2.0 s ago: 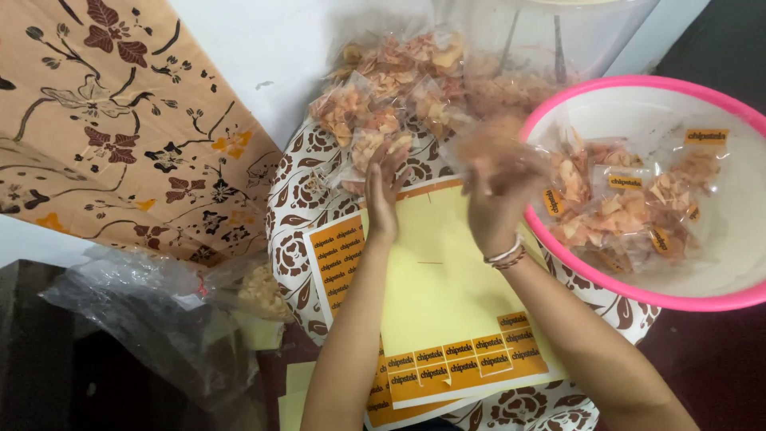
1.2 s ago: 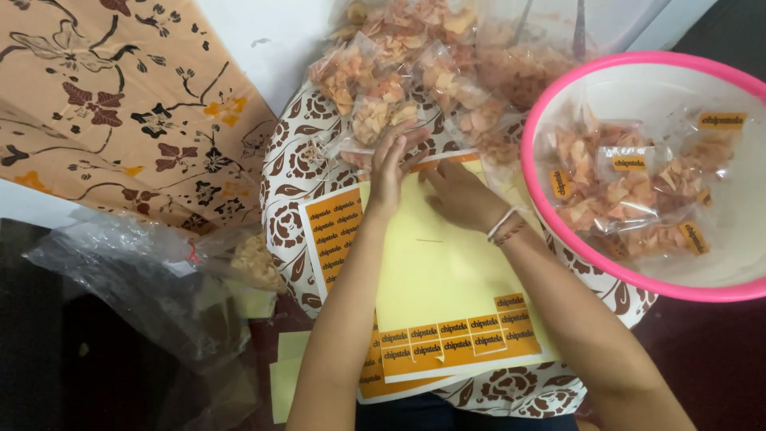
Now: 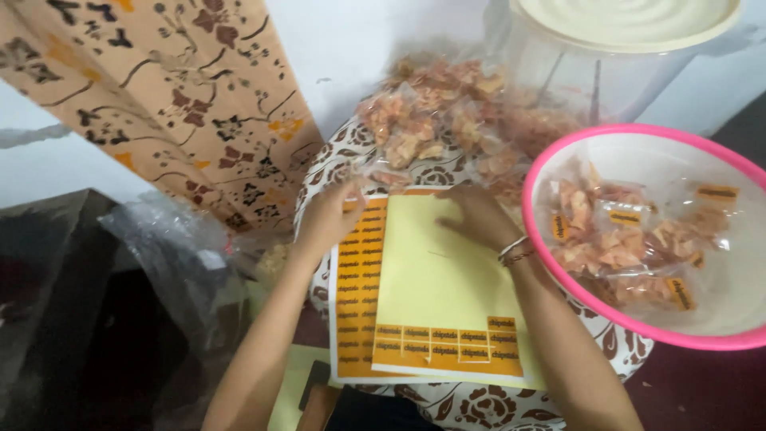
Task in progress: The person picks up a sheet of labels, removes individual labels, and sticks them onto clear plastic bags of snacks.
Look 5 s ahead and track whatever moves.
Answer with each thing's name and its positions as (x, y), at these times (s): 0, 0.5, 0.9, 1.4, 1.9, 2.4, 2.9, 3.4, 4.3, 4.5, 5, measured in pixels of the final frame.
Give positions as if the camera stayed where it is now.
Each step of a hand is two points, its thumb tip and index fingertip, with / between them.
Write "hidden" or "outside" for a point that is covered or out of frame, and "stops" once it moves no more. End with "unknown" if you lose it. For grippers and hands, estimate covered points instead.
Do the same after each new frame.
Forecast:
partly used yellow label sheet: (443, 285) (439, 291) (429, 279) (424, 277) (428, 267) stops
left hand: (368, 203)/(364, 196) (403, 277)/(384, 221) (393, 264)/(397, 230) (427, 282)/(424, 250) stops
right hand: (441, 224)/(439, 198) (430, 256)/(422, 238) (440, 314)/(453, 280) (439, 291)/(447, 259) (469, 278)/(464, 265) (443, 351)/(441, 340) (451, 367)/(442, 357) (476, 357)/(474, 342) (470, 350)/(466, 341) (471, 345)/(464, 338) (481, 344)/(473, 335)

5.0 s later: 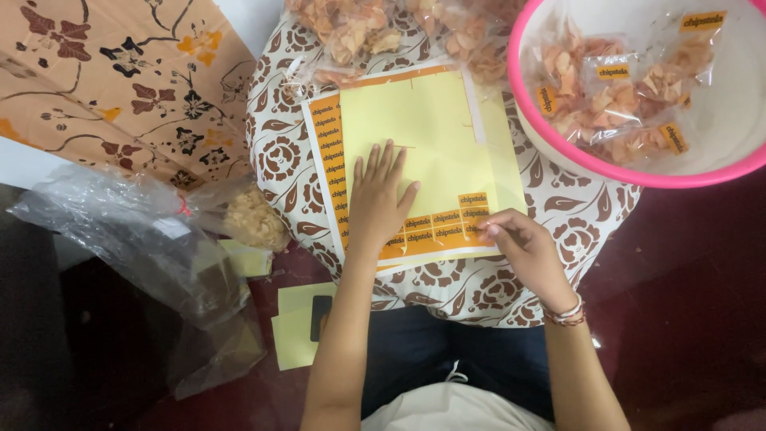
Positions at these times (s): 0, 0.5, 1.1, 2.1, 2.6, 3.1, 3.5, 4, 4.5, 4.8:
left hand: (420, 182)/(407, 150) (387, 183)/(400, 173) (439, 253)/(438, 249) (436, 260)/(435, 254) (439, 275)/(438, 264) (453, 180)/(439, 190) (452, 93)/(451, 80) (437, 77)/(442, 71) stops
right hand: (487, 228)/(476, 222) (486, 265)/(477, 244) (475, 260)/(472, 242) (475, 253)/(473, 240) (492, 243)/(492, 222) (475, 199)/(464, 195) (474, 204)/(464, 200) (475, 200)/(465, 203) (476, 198)/(465, 201) (479, 199)/(463, 194)

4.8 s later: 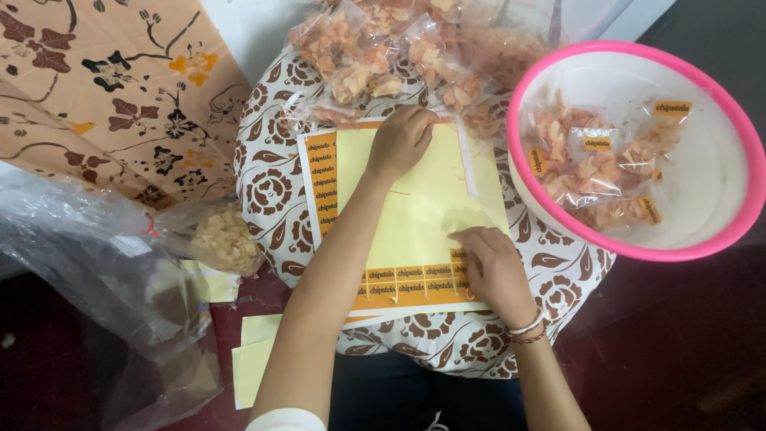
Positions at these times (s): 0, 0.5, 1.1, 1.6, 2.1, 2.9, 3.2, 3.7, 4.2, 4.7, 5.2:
clear bag of chips: (461, 93) (461, 93) (461, 93) (421, 90) (412, 108) (440, 96) (431, 108) (430, 110) (437, 103) (440, 103) (448, 100)
orange chipstela label: (460, 254) (500, 230) (494, 213) (486, 208) hidden hidden hidden hidden hidden hidden hidden
left hand: (430, 127)/(436, 123) (428, 126)/(436, 122) (451, 151)/(458, 131) (408, 98)/(403, 68) (407, 90)/(396, 69) (368, 73)/(375, 70) (405, 87)/(401, 79) (402, 84)/(401, 77) (421, 97)/(425, 84) (423, 101)/(421, 96) (402, 128)/(406, 125)
right hand: (470, 250)/(455, 245) (509, 229)/(505, 231) (493, 239)/(493, 209) (489, 237)/(489, 207) (418, 114)/(448, 57) (448, 114)/(475, 72) (441, 116)/(459, 73) (439, 115)/(458, 74) (450, 109)/(478, 66) (448, 112)/(476, 72) (457, 107)/(487, 70)

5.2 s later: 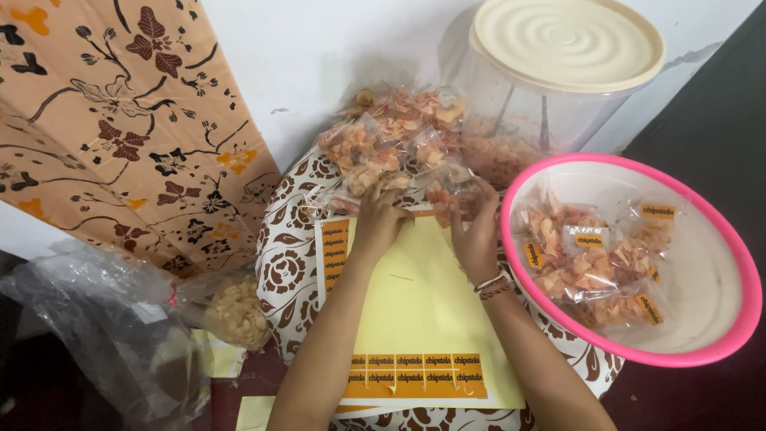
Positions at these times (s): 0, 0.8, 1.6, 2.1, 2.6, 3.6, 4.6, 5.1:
clear bag of chips: (449, 198) (450, 197) (450, 195) (450, 196) (451, 196) (429, 199) (443, 214) (445, 218)
left hand: (407, 221)/(411, 218) (404, 220)/(402, 216) (411, 221)/(414, 216) (408, 221)/(413, 217) (408, 217)/(408, 214) (420, 192)/(417, 187) (433, 202)/(439, 202) (436, 201)/(449, 199)
right hand: (454, 207)/(479, 178) (454, 208)/(477, 179) (453, 208)/(476, 178) (452, 208)/(475, 178) (452, 207)/(474, 179) (437, 220)/(464, 183) (444, 209)/(452, 192) (437, 212)/(439, 203)

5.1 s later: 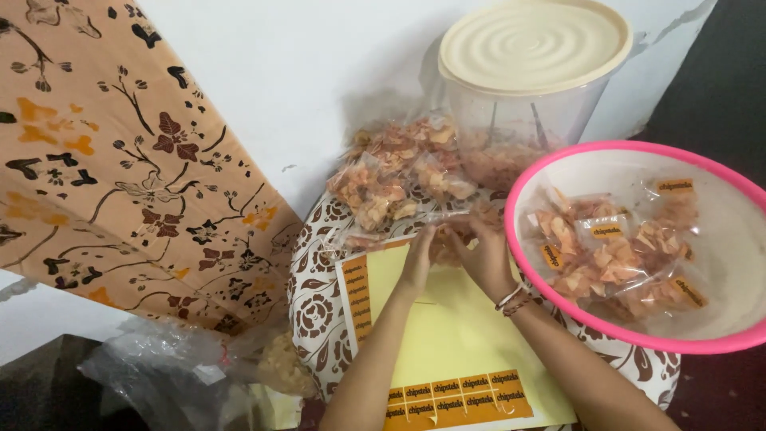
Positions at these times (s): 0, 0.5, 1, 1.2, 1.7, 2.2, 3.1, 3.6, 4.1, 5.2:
left hand: (437, 223)/(452, 217) (437, 222)/(458, 221) (440, 228)/(460, 234) (442, 231)/(463, 234) (439, 230)/(458, 230) (435, 226)/(454, 229) (429, 223)/(450, 223) (429, 225)/(448, 222) (444, 229)/(447, 225) (436, 229)/(437, 226)
right hand: (443, 233)/(441, 223) (441, 232)/(450, 218) (444, 233)/(454, 213) (443, 230)/(464, 207) (440, 232)/(463, 200) (443, 234)/(466, 207) (452, 229)/(459, 212) (452, 229)/(461, 213) (446, 230)/(469, 218) (454, 227)/(454, 227)

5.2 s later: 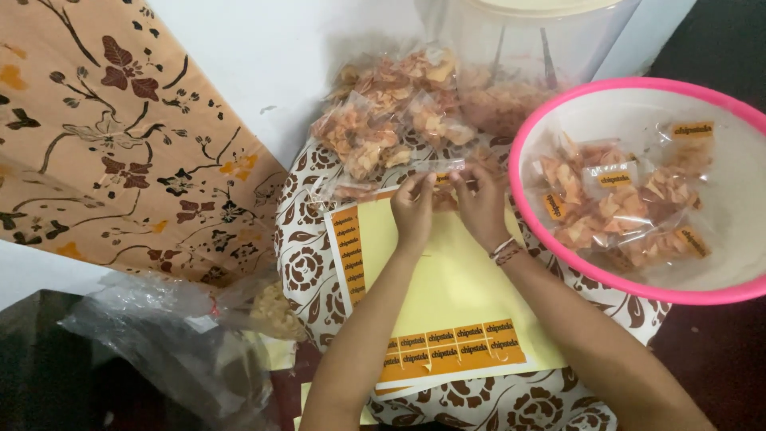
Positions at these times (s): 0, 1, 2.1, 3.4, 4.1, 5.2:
clear bag of chips: (445, 184) (443, 188) (492, 142) (597, 196) stops
left hand: (434, 175)/(436, 173) (433, 175)/(431, 170) (364, 167)/(383, 152) (418, 178)/(427, 173) stops
right hand: (453, 173)/(453, 174) (454, 175)/(447, 172) (516, 181)/(548, 165) (494, 315)/(481, 317) (500, 317)/(488, 329) (501, 320)/(480, 321)

